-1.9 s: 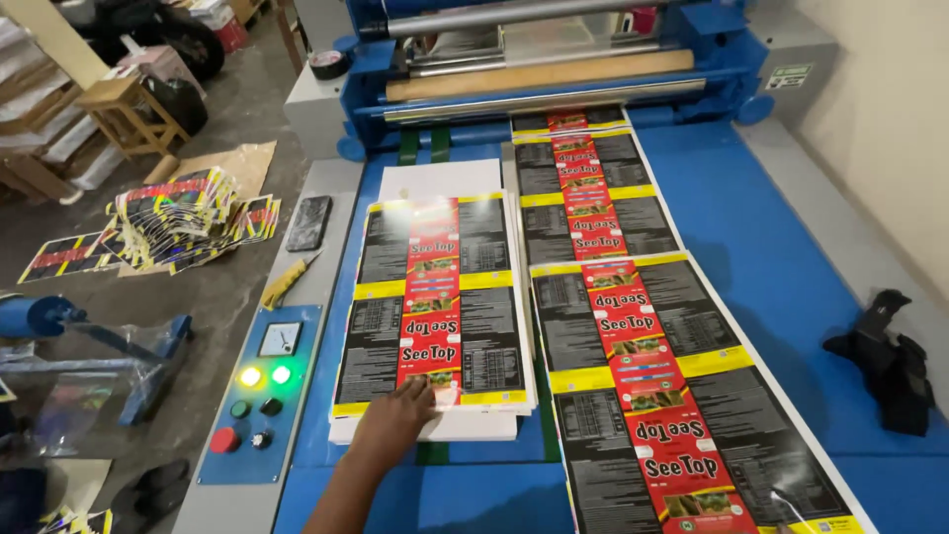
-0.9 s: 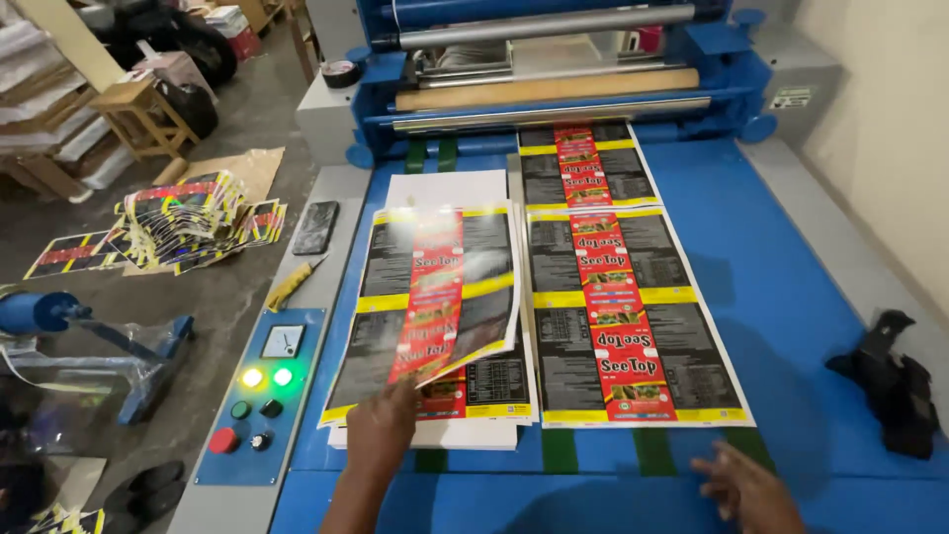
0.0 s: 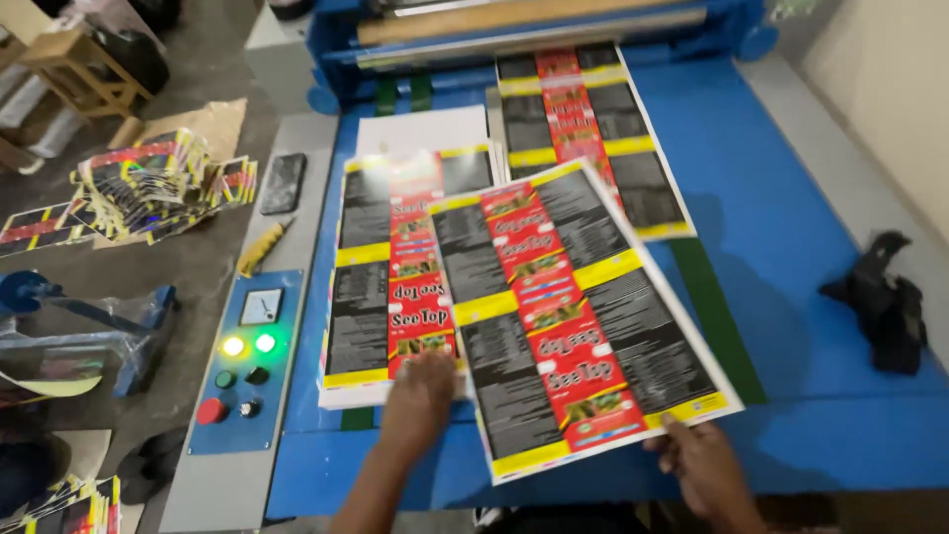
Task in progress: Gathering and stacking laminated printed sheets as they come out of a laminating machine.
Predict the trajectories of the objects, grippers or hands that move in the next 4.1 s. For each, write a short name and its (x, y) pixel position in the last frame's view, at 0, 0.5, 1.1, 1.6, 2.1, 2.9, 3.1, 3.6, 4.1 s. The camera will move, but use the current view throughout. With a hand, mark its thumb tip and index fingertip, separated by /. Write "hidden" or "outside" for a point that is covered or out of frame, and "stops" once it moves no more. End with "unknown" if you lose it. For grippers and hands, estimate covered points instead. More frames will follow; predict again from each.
printed SeeTop sheet: (556, 304) (646, 329) (570, 124) (570, 124) (570, 124) (570, 124) (570, 124) (570, 124) hidden
printed SeeTop sheet: (408, 255) (418, 251) (416, 252) (511, 307) (646, 336) (611, 254) stops
printed SeeTop sheet: hidden hidden hidden (368, 265) (417, 256) (418, 254) (428, 268) (525, 319) (662, 353)
printed SeeTop sheet: hidden hidden hidden hidden hidden hidden hidden (373, 269) (422, 269)
left hand: (453, 391)/(456, 365) (410, 365)/(412, 353) (407, 364)/(406, 366) (528, 439)/(518, 410) (409, 376)/(410, 357) (401, 357)/(404, 350) (433, 385)/(440, 362) (495, 421)/(490, 392) (419, 381)/(423, 367)
right hand: (666, 419)/(658, 419) (769, 475)/(760, 473) (713, 371)/(702, 368) (606, 422)/(603, 403) (777, 499)/(781, 478) (721, 383)/(709, 381) (662, 419)/(649, 408) (649, 414)/(644, 428) (737, 452)/(732, 447)

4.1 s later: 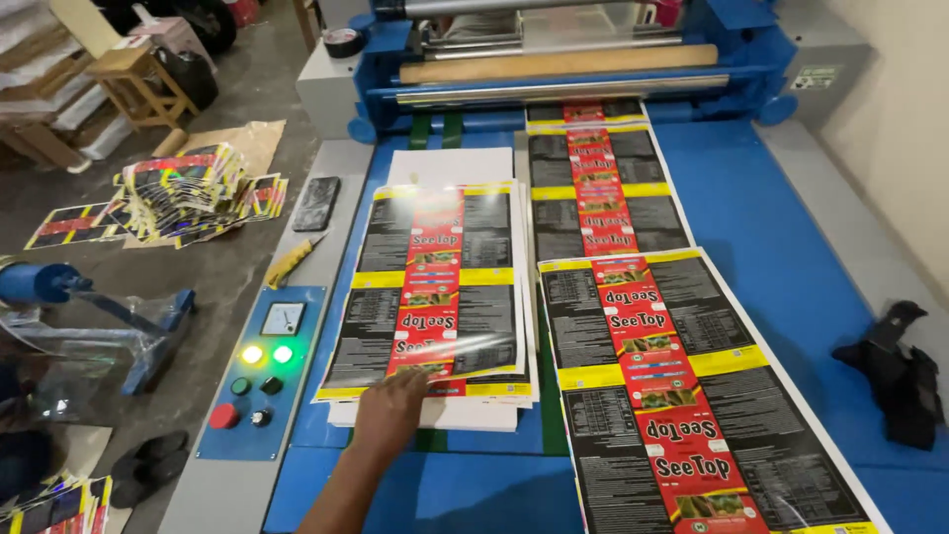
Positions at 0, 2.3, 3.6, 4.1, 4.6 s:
printed SeeTop sheet: (663, 383) (594, 143) hidden hidden hidden
printed SeeTop sheet: (432, 280) (650, 363) (598, 195) stops
printed SeeTop sheet: hidden (427, 267) (529, 321) (579, 332) (627, 342)
printed SeeTop sheet: hidden hidden (388, 269) (427, 276) (424, 281)
left hand: (420, 392)/(425, 378) (431, 394)/(430, 378) (504, 424)/(505, 406) (424, 392)/(429, 379) (432, 401)/(430, 390)
right hand: (733, 491)/(728, 485) outside/(756, 532) unknown

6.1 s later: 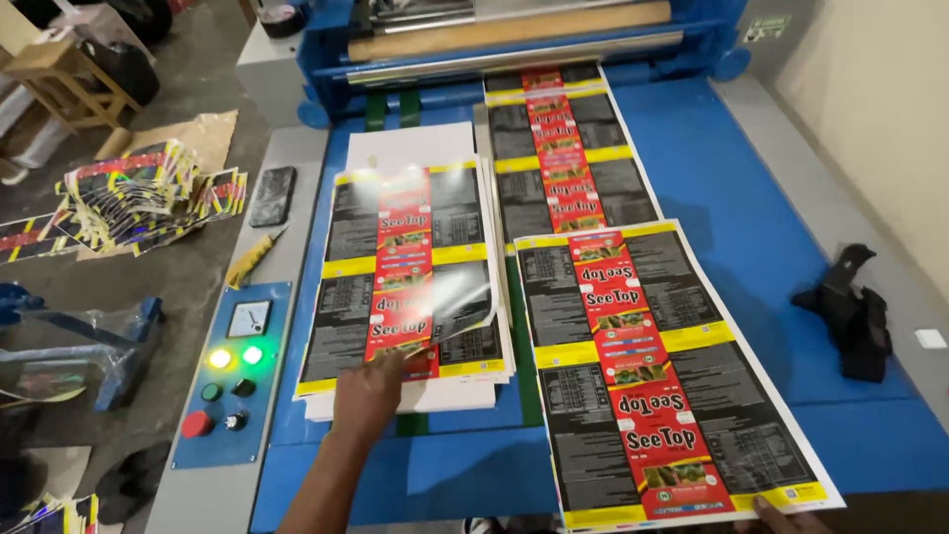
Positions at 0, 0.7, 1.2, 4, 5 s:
printed SeeTop sheet: hidden (606, 287) (591, 243) hidden hidden
printed SeeTop sheet: (403, 264) (414, 267) (479, 323) (570, 174) hidden
printed SeeTop sheet: hidden hidden (350, 277) (648, 362) (572, 170)
printed SeeTop sheet: hidden hidden hidden (408, 265) (430, 282)
left hand: (399, 370)/(400, 365) (416, 377)/(417, 370) (526, 449)/(528, 426) (408, 390)/(406, 361) (441, 402)/(446, 377)

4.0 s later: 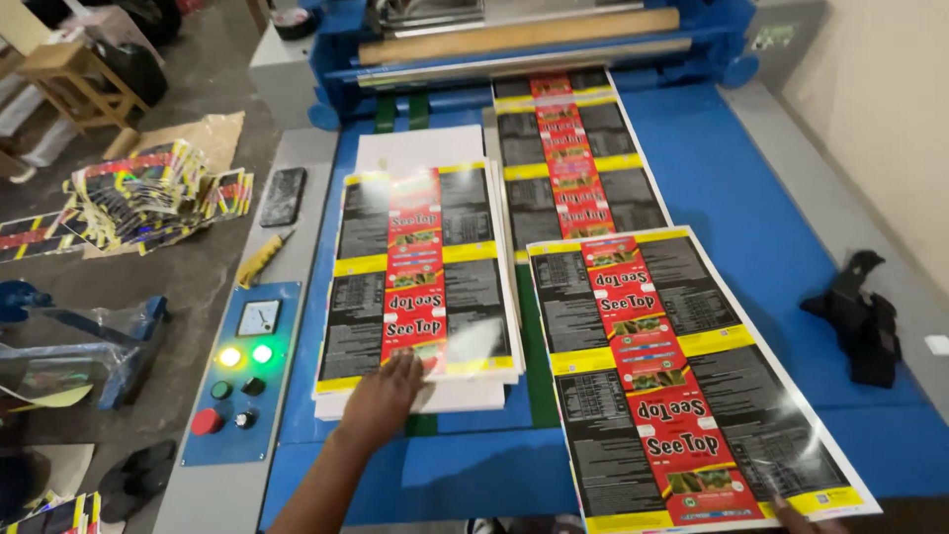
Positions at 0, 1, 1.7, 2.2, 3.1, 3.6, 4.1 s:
printed SeeTop sheet: (652, 360) (580, 170) (580, 170) (580, 170) (580, 170) (580, 170) hidden
printed SeeTop sheet: (415, 264) (440, 278) (612, 335) (641, 364) (602, 220) stops
printed SeeTop sheet: hidden hidden (416, 262) (421, 271) (443, 274) (546, 330) (638, 368)
printed SeeTop sheet: hidden hidden hidden hidden hidden (393, 264) (421, 273)
left hand: (415, 386)/(412, 358) (448, 397)/(453, 373) (432, 388)/(419, 353) (412, 368)/(410, 366) (459, 398)/(464, 371) (462, 398)/(455, 369) (408, 374)/(412, 364)
right hand: (767, 522)/(762, 504) (657, 429)/(651, 414) (720, 460)/(713, 464) (733, 503)/(726, 502) (647, 428)/(642, 413) (666, 441)/(662, 447) (764, 512)/(758, 497)

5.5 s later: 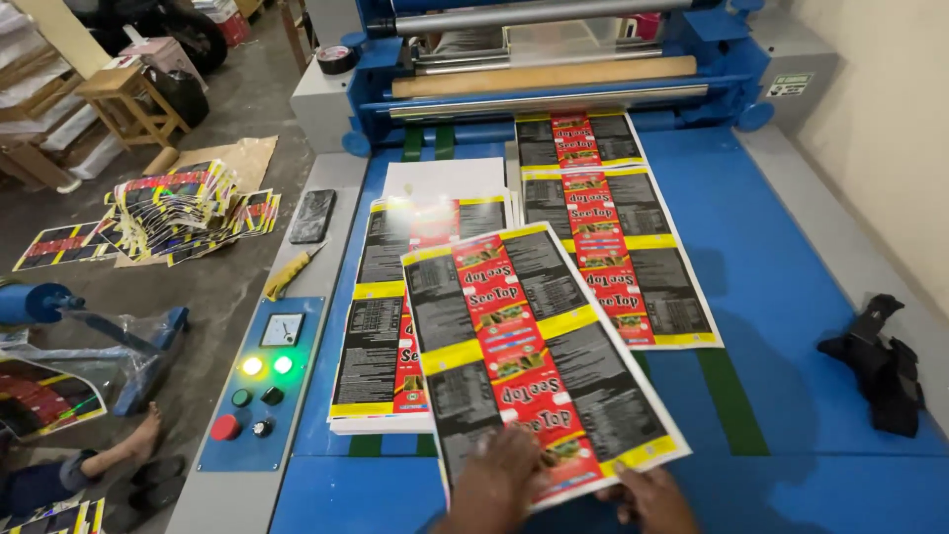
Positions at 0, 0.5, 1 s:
printed SeeTop sheet: (516, 349) (584, 361) (635, 370)
printed SeeTop sheet: (383, 294) (435, 289) (435, 294)
left hand: (529, 475)/(526, 457) (438, 403)/(433, 386) (434, 412)/(436, 408)

